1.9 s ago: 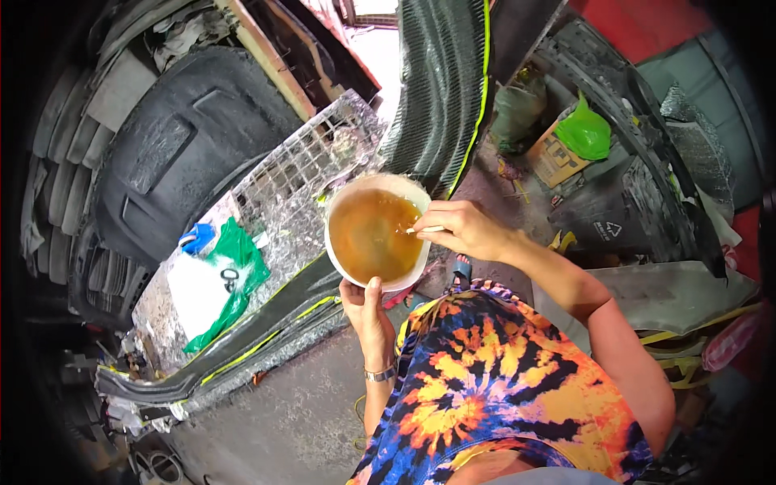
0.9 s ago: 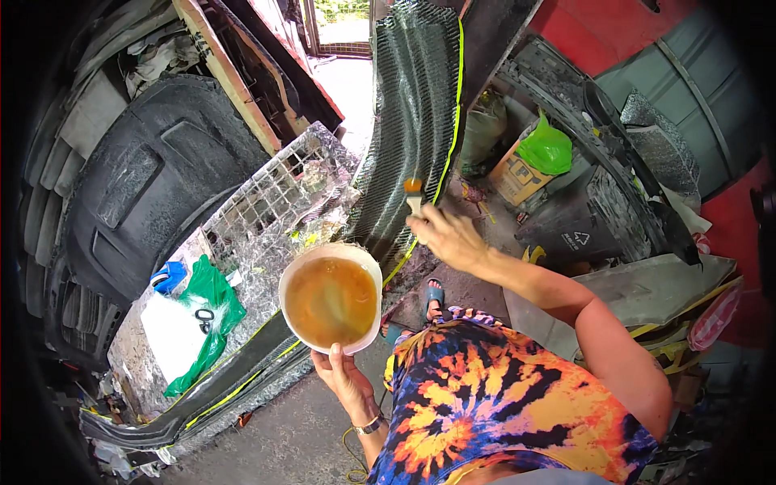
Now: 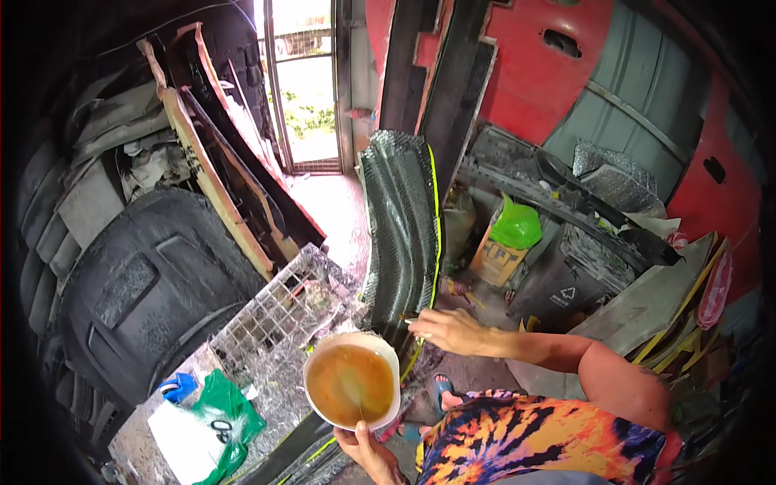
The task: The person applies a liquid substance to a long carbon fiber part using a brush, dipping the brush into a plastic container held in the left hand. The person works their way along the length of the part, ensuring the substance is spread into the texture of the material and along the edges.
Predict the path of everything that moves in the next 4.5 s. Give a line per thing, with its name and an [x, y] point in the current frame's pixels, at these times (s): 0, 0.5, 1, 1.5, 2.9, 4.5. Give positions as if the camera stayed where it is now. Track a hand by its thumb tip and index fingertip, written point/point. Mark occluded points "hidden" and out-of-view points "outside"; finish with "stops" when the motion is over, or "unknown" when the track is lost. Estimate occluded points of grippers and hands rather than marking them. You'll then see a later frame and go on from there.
white plastic resin container: [352, 381] [359, 373] [366, 369] [385, 329] [386, 305] [364, 343]
small paintbrush with pale handle: [413, 321] [404, 179] [416, 149] [416, 297] [433, 209] [428, 265]
left hand: [360, 423]/[340, 412] [367, 415]/[349, 407] [377, 408]/[354, 401] [388, 367]/[366, 362] [391, 343]/[371, 339] [381, 384]/[355, 379]
right hand: [422, 338]/[416, 330] [400, 181]/[410, 180] [398, 133]/[412, 132] [427, 304]/[420, 294] [446, 228]/[441, 217] [429, 274]/[436, 265]

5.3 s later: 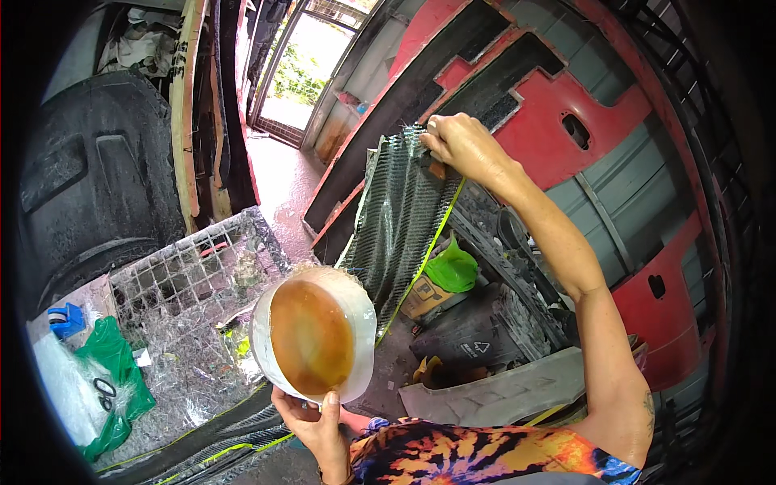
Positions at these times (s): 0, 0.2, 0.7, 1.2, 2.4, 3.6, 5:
white plastic resin container: [313, 336] [311, 336] [298, 342] [298, 350] [289, 366] [279, 373] [277, 383]
small paintbrush with pale handle: [434, 148] [433, 146] [410, 261] [394, 209] [397, 256] [384, 176] [402, 133]
left hand: [330, 393]/[289, 375] [327, 393]/[287, 375] [313, 399]/[275, 384] [313, 408]/[278, 393] [309, 424]/[269, 407] [304, 429]/[264, 415] [302, 440]/[261, 426]
right hand: [424, 137]/[441, 143] [430, 143]/[438, 144] [419, 290]/[421, 282] [382, 186]/[396, 189] [409, 276]/[412, 271] [378, 195]/[383, 186] [410, 119]/[403, 120]

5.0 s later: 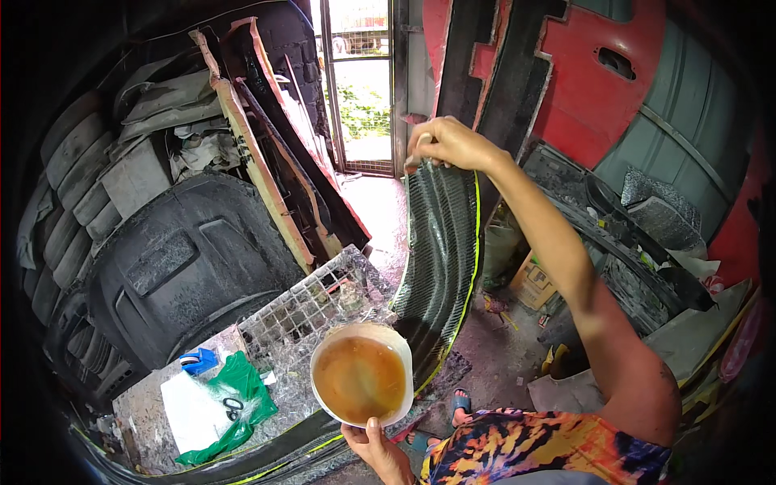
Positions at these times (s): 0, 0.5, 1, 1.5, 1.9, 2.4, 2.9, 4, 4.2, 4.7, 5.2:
white plastic resin container: [361, 376] [367, 375] [366, 379] [361, 399] [344, 420] [336, 443] [335, 444] outside outside outside [219, 473]
small paintbrush with pale handle: [417, 154] [415, 167] [415, 152] [438, 248] [426, 309] [442, 296] [450, 313] [453, 317] [438, 351] [394, 404] [365, 418]
left hand: [372, 419]/[349, 411] [378, 418]/[355, 409] [373, 424]/[351, 414] [375, 444]/[349, 433] [363, 462]/[341, 453] [358, 482]/[339, 475] [356, 482]/[335, 475] outside outside outside outside/[224, 484]
right hand: [417, 140]/[414, 142] [414, 154]/[411, 152] [421, 136]/[424, 131] [449, 253]/[446, 249] [435, 308]/[432, 305] [435, 280]/[444, 283] [460, 332]/[456, 326] [462, 331]/[457, 329] [448, 355]/[442, 356] [400, 409]/[396, 405] [364, 423]/[366, 417]

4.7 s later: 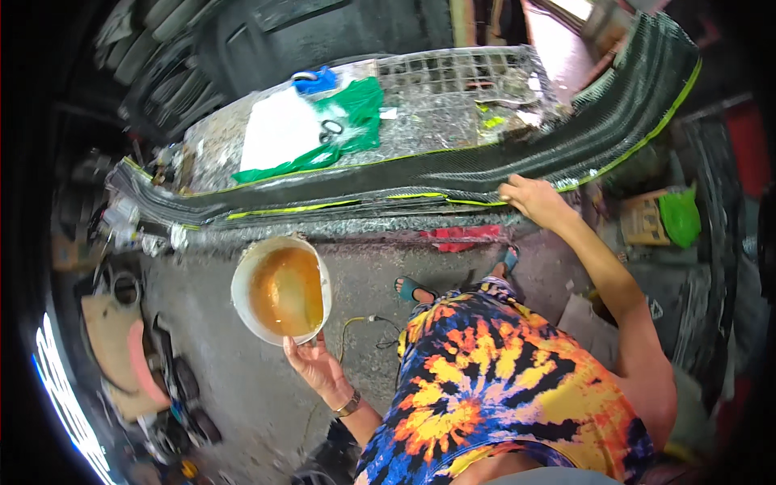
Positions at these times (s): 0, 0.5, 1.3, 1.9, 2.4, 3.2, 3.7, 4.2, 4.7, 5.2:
white plastic resin container: [281, 291] [288, 174] [400, 102] [418, 104] [419, 110] [420, 123] stops
small paintbrush with pale handle: [506, 194] [467, 191] [451, 176] [459, 187] [505, 190] [384, 204] [210, 209] [201, 220] [202, 222] [201, 235]
left hand: [284, 342]/[282, 324] [270, 210]/[274, 202] [374, 103]/[375, 113] [393, 106]/[397, 114] [397, 115]/[402, 121] [297, 334]/[300, 337] [289, 382]/[295, 382] [259, 379]/[265, 379] [229, 341]/[234, 342] [214, 320]/[222, 323]
right hand: [508, 202]/[507, 195] [464, 195]/[468, 192] [464, 180]/[461, 178] [460, 191]/[463, 187] [507, 198]/[508, 191] [402, 201]/[396, 196] [214, 201]/[215, 202] [203, 219]/[205, 219] [201, 228]/[202, 224] [197, 248]/[197, 240]

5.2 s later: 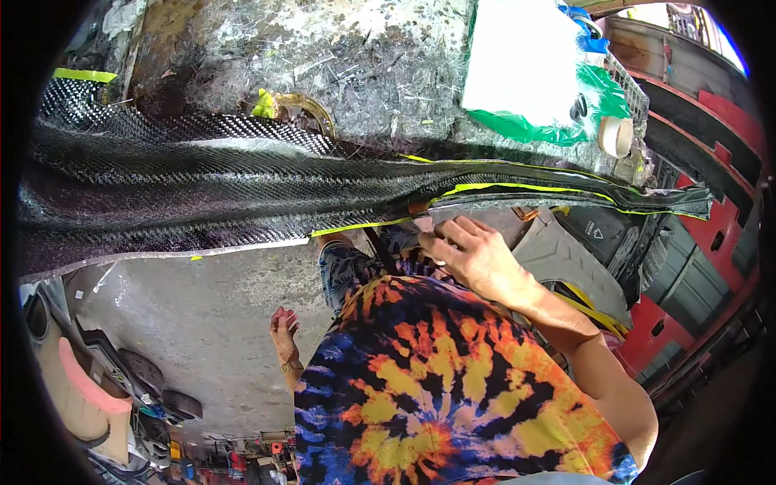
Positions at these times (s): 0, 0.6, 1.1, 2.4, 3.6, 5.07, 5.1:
small paintbrush with pale handle: [423, 223] [434, 214] [438, 219] [469, 186] [475, 193] [468, 199] [468, 199]
left hand: [282, 314]/[282, 307] [288, 306]/[289, 300] [287, 301]/[287, 296] [290, 296]/[290, 290] [308, 291]/[308, 286] [322, 287]/[321, 282] [322, 287]/[322, 282]
right hand: [446, 260]/[430, 242] [451, 245]/[442, 229] [463, 249]/[452, 240] [476, 198]/[474, 189] [477, 202]/[473, 192] [471, 194]/[471, 197] [471, 194]/[471, 198]

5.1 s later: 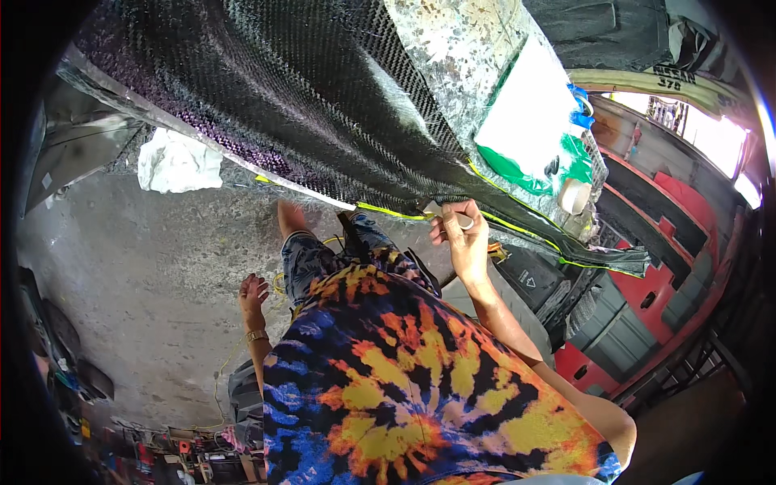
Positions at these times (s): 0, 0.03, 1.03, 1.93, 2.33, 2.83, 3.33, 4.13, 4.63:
small paintbrush with pale handle: [441, 212] [441, 212] [405, 209] [424, 198] [389, 167] [330, 108] [372, 140] [310, 63] outside
left hand: [255, 277]/[254, 273] [255, 277]/[254, 273] [240, 277]/[240, 275] [208, 240]/[211, 237] [268, 279]/[271, 277] [310, 290]/[313, 287] [288, 285]/[291, 282] [289, 295]/[291, 296] [275, 289]/[277, 286]
right hand: [447, 207]/[443, 212] [447, 207]/[443, 212] [407, 216]/[414, 216] [428, 213]/[422, 198] [394, 182]/[392, 168] [332, 111]/[335, 102] [405, 166]/[395, 158] [304, 69]/[311, 66] outside

